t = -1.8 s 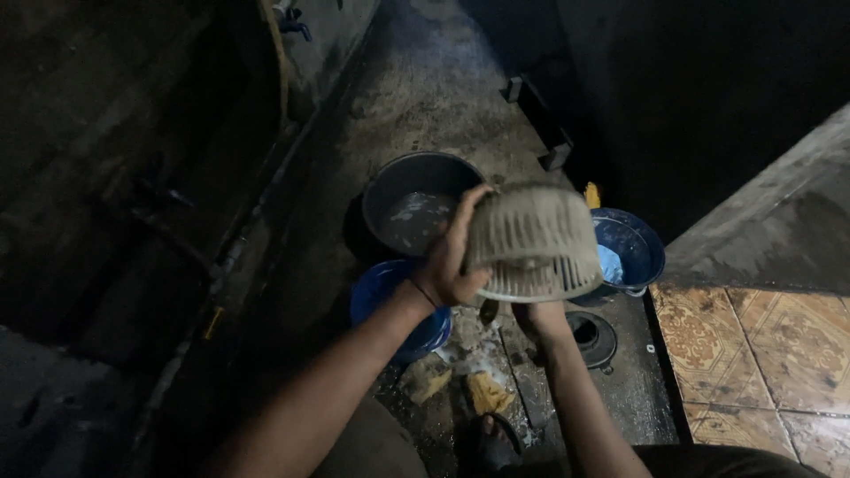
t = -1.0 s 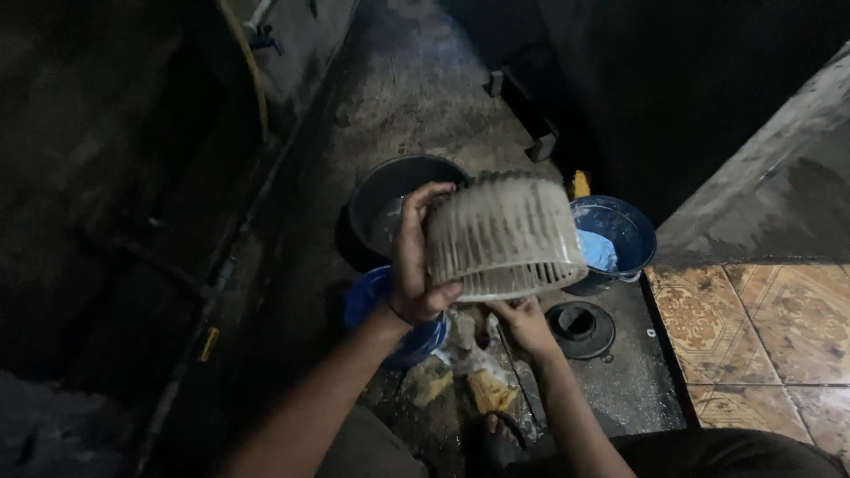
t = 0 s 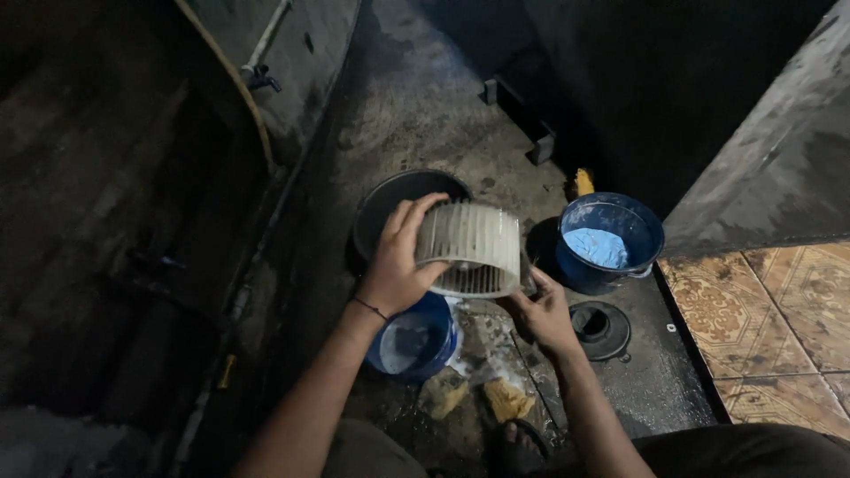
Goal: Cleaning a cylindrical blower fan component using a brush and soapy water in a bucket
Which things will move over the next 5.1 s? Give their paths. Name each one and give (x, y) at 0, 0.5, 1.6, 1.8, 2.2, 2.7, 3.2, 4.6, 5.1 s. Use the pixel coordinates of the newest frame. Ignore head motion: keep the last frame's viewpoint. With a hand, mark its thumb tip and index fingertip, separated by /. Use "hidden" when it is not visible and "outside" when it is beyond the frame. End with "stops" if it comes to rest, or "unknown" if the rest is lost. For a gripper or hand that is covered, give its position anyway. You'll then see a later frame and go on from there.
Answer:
white cylindrical blower fan wheel: (467, 248) (479, 246) (485, 253) (485, 248) (492, 247) (494, 254) (482, 252) (493, 250) (503, 248)
wide wooden-handled paintbrush: (522, 283) (493, 301) (495, 313) (490, 307) (494, 307) (498, 314) (498, 311) (505, 314) (505, 309)
left hand: (445, 263)/(445, 195) (464, 266)/(453, 202) (445, 253)/(444, 199) (443, 251)/(449, 195) (445, 256)/(449, 192) (447, 258)/(455, 196) (438, 258)/(445, 194) (449, 253)/(449, 198) (455, 256)/(456, 193)
right hand: (497, 283)/(502, 263) (472, 305)/(484, 306) (501, 297)/(500, 293) (487, 300)/(500, 289) (523, 294)/(516, 281) (495, 301)/(499, 295) (498, 310)/(499, 284) (490, 303)/(498, 288) (481, 292)/(491, 288)

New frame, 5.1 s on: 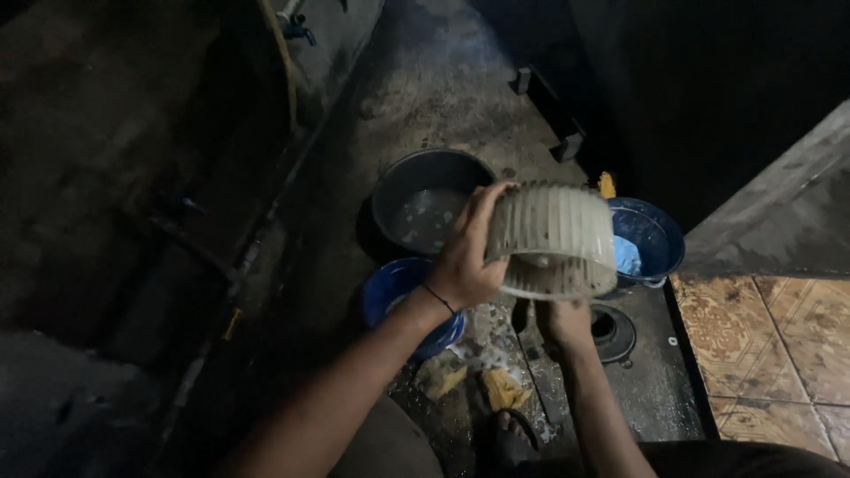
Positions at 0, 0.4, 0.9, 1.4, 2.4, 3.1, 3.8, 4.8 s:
white cylindrical blower fan wheel: (551, 242) (557, 251) (540, 240) (540, 245) (561, 241) (545, 230) (509, 221) (535, 226)
wide wooden-handled paintbrush: (529, 304) (524, 313) (515, 308) (521, 302) (549, 287) (531, 297) (525, 293) (517, 293)
left hand: (498, 243)/(512, 178) (500, 250)/(511, 185) (490, 238)/(495, 180) (493, 247)/(499, 178) (506, 262)/(516, 182) (494, 247)/(483, 180) (461, 236)/(457, 175) (485, 249)/(471, 178)
right hand: (508, 283)/(516, 282) (516, 299)/(527, 275) (517, 286)/(528, 259) (522, 303)/(523, 287) (544, 290)/(545, 275) (525, 279)/(536, 256) (523, 278)/(533, 261) (508, 283)/(520, 262)

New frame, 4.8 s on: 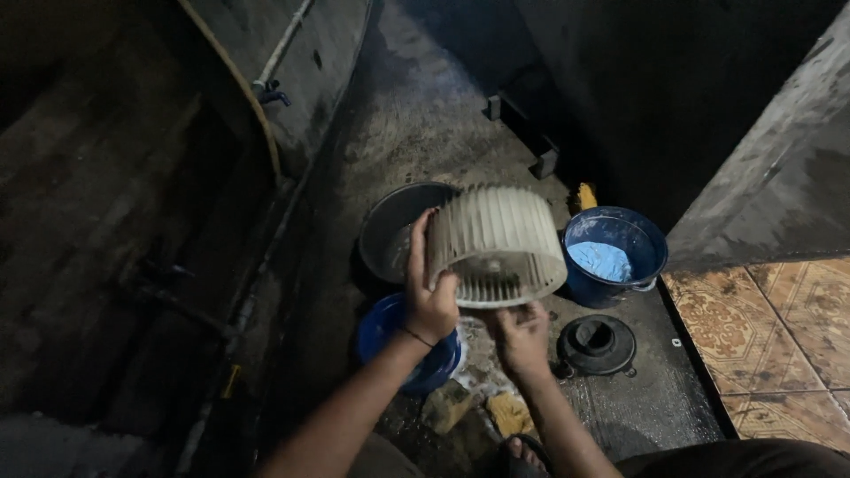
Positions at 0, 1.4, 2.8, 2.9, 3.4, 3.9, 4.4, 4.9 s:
white cylindrical blower fan wheel: (494, 247) (405, 213) (489, 223) (457, 211) (483, 215) (519, 240) (478, 216) (487, 225)
wide wooden-handled paintbrush: (497, 312) (460, 303) (502, 297) (486, 302) (498, 295) (515, 310) (499, 295) (498, 298)
left hand: (451, 275)/(427, 211) (399, 236)/(413, 229) (460, 267)/(442, 238) (448, 252)/(417, 219) (465, 260)/(411, 221) (498, 277)/(446, 217) (459, 261)/(398, 218) (463, 263)/(415, 213)
right hand: (486, 303)/(495, 281) (467, 317)/(494, 293) (488, 302)/(503, 274) (486, 311)/(498, 286) (493, 302)/(504, 276) (513, 297)/(522, 275) (499, 304)/(508, 283) (491, 301)/(498, 281)

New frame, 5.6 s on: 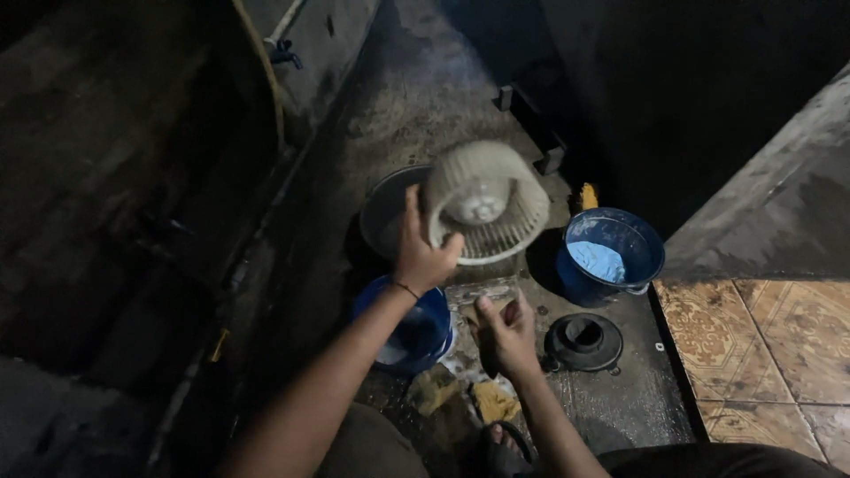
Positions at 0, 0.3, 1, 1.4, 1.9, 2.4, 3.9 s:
white cylindrical blower fan wheel: (485, 203) (516, 229) (481, 203) (497, 213) (484, 204) (521, 234) (469, 204)
wide wooden-handled paintbrush: (483, 293) (491, 297) (494, 295) (505, 291) (501, 292) (508, 305) (495, 292)
left hand: (461, 238)/(422, 185) (478, 261)/(452, 195) (450, 243)/(415, 183) (462, 242)/(429, 188) (461, 242)/(424, 191) (475, 257)/(447, 205) (445, 228)/(426, 206)
right hand: (478, 296)/(488, 287) (483, 287)/(493, 292) (496, 298)/(507, 291) (507, 298)/(517, 281) (502, 294)/(521, 271) (500, 284)/(511, 287) (497, 295)/(500, 293)

